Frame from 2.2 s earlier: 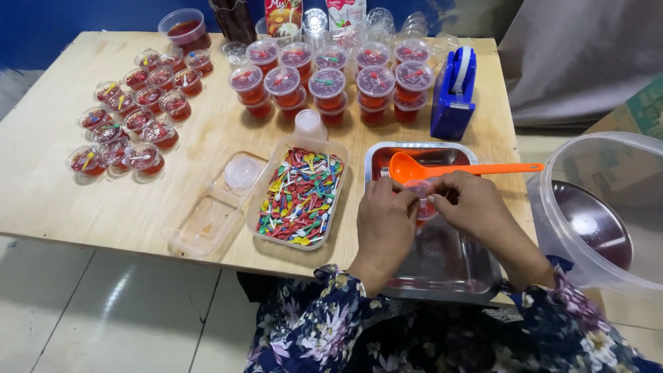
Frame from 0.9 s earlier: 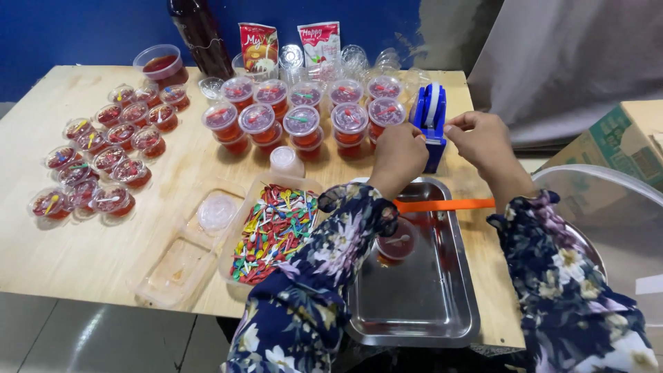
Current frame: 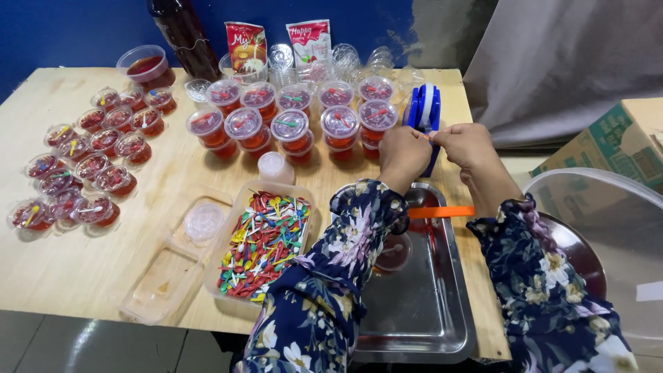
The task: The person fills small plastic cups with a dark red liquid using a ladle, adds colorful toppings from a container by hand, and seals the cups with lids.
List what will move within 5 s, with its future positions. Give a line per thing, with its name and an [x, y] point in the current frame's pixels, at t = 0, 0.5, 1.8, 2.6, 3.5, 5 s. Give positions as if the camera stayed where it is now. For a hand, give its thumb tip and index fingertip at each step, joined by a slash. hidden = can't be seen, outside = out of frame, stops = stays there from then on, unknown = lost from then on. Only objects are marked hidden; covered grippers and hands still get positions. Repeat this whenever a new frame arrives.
lidded cup of red liquid with white mini spoon: [392, 253] [392, 253] [392, 253] [390, 240] stops
strip of clear tape: [430, 138] [428, 151] [419, 183] [384, 232] hidden hidden
left hand: [424, 140]/[429, 144] [416, 155]/[423, 157] [409, 194]/[408, 195] [367, 247]/[372, 239] [376, 261]/[384, 253] [365, 259]/[383, 243]
right hand: [430, 139]/[435, 143] [427, 152]/[431, 154] [430, 181]/[432, 176] [395, 233]/[394, 228] [385, 232]/[387, 222] [383, 233]/[389, 216]

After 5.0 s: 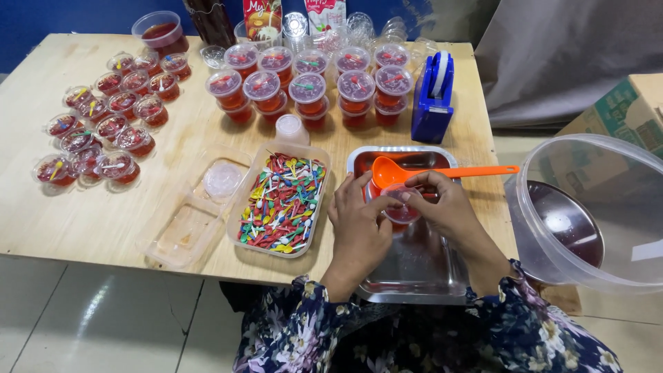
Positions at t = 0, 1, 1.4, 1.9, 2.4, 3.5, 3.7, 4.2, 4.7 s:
right hand: [398, 198]/[403, 183] [399, 203]/[401, 184] [401, 212]/[399, 189] [395, 200]/[398, 190] [404, 198]/[401, 189] [396, 202]/[398, 191] [401, 200]/[400, 192] [401, 212]/[397, 190] [405, 205]/[398, 191]

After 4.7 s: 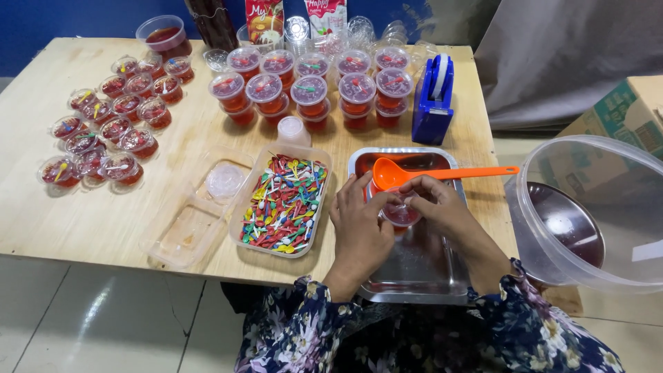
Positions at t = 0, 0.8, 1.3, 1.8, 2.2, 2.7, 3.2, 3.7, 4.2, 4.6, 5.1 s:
lidded cup of red liquid with white mini spoon: [400, 209] [400, 209] [400, 209] [400, 209] [399, 209] [400, 209] [400, 210] [377, 180] [239, 108] [220, 111] [228, 124]
clear rectangular container lid: [202, 211] [202, 211] [202, 211] [202, 211] [202, 211] [202, 211] [202, 211] [202, 211] [202, 211] [202, 211] [212, 199]
left hand: [381, 225]/[397, 205] [380, 223]/[393, 202] [380, 224]/[395, 199] [380, 224]/[393, 199] [378, 224]/[389, 192] [377, 222]/[385, 192] [381, 207]/[380, 193] [359, 182]/[357, 156] [227, 108]/[229, 89] [211, 112]/[213, 95] [219, 120]/[218, 108]
right hand: [403, 205]/[396, 192] [400, 202]/[397, 193] [405, 216]/[395, 193] [399, 203]/[396, 193] [402, 199]/[398, 189] [404, 199]/[398, 186] [406, 196]/[403, 191] [385, 166]/[385, 164] [251, 98]/[255, 93] [227, 109]/[230, 103] [237, 121]/[236, 116]

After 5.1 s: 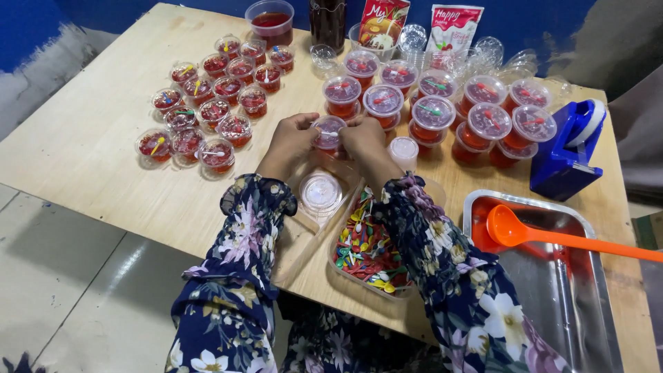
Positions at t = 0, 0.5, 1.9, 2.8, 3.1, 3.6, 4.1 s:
small empty clear plastic cup: hidden hidden [390, 147] [411, 127] [472, 145] [530, 268] [515, 289]
clear rectangular container lid: [314, 223] [314, 221] [293, 250] [301, 241] stops
left hand: [321, 131]/[320, 116] [314, 137]/[310, 123] [338, 136]/[334, 121] [394, 121]/[394, 100] [470, 147]/[446, 113] [538, 281]/[522, 259] [516, 312]/[507, 303]
right hand: [339, 136]/[337, 129] [336, 140]/[341, 131] [413, 148]/[402, 134] [438, 134]/[424, 112] [508, 167]/[500, 135] [567, 286]/[555, 264] [550, 246]/[553, 222]

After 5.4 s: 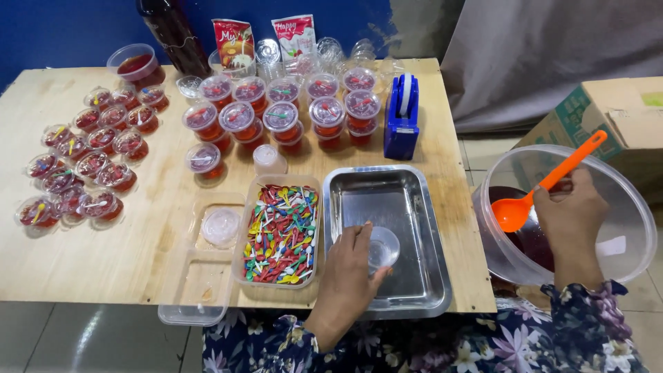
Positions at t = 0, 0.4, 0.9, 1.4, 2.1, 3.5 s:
orange plastic ladle: [543, 188] [535, 192] [521, 207] [520, 206] [512, 220] [514, 210]
right hand: [540, 191]/[552, 180] [535, 189]/[538, 188] [524, 194]/[531, 211] [532, 194]/[528, 214] [513, 206]/[532, 238] [524, 193]/[524, 225]

